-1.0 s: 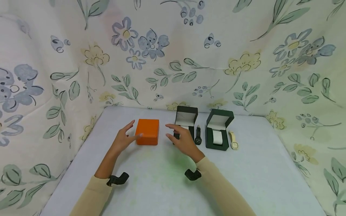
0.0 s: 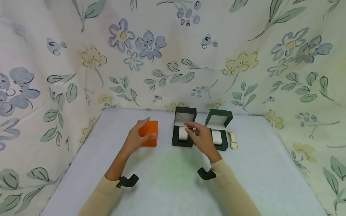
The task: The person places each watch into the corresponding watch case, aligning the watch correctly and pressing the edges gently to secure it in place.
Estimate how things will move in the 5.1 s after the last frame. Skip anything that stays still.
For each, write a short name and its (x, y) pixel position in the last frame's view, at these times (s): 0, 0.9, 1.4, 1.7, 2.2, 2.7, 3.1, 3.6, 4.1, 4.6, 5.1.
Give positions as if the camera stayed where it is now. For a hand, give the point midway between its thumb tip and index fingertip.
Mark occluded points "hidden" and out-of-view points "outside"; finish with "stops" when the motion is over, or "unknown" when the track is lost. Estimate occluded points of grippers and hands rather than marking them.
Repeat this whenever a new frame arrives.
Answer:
left hand: (152, 126) (166, 129) (173, 131) (176, 131) (178, 130) (180, 129) (181, 130) (182, 132) stops
right hand: (185, 127) (193, 125) (198, 127) (198, 129) (199, 131) (199, 132) (197, 136) (197, 137) (197, 136) stops

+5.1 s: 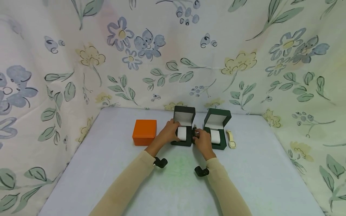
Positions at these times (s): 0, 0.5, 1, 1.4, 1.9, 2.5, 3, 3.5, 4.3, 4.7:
black wristwatch: (194, 134) (195, 133) (195, 132) (194, 130) (191, 131) (188, 133) (186, 135) (184, 135) (181, 132) (182, 130)
white watch cushion: (182, 133) (182, 132) (181, 130) (180, 131) (179, 133) (179, 135) (179, 134) (178, 133) (175, 130) (175, 130)
left hand: (180, 134) (180, 132) (179, 131) (179, 132) (178, 133) (178, 134) (178, 135) (178, 134) (174, 130) (174, 130)
right hand: (194, 134) (195, 129) (194, 127) (194, 125) (191, 126) (188, 129) (187, 131) (184, 133) stops

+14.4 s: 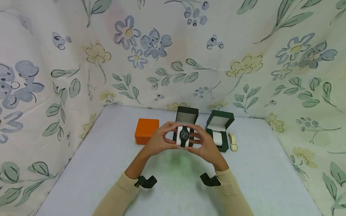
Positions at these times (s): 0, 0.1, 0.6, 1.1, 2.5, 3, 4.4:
black wristwatch: (184, 135) (184, 135) (183, 135) (184, 134) (186, 128) (186, 127) (185, 130)
white watch cushion: (183, 136) (183, 136) (182, 136) (183, 136) (186, 130) (185, 128) (184, 132)
left hand: (181, 136) (181, 137) (181, 136) (180, 137) (182, 129) (182, 128) (181, 132)
right hand: (185, 138) (185, 138) (185, 138) (186, 137) (188, 131) (188, 129) (186, 133)

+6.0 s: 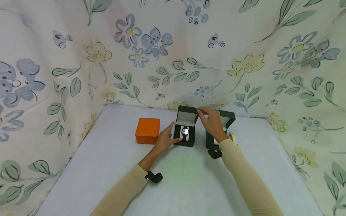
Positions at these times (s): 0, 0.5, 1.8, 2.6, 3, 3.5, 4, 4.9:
right hand: (197, 110) (194, 105) (190, 112) (189, 116) (189, 119) (189, 123) (189, 126) (187, 132)

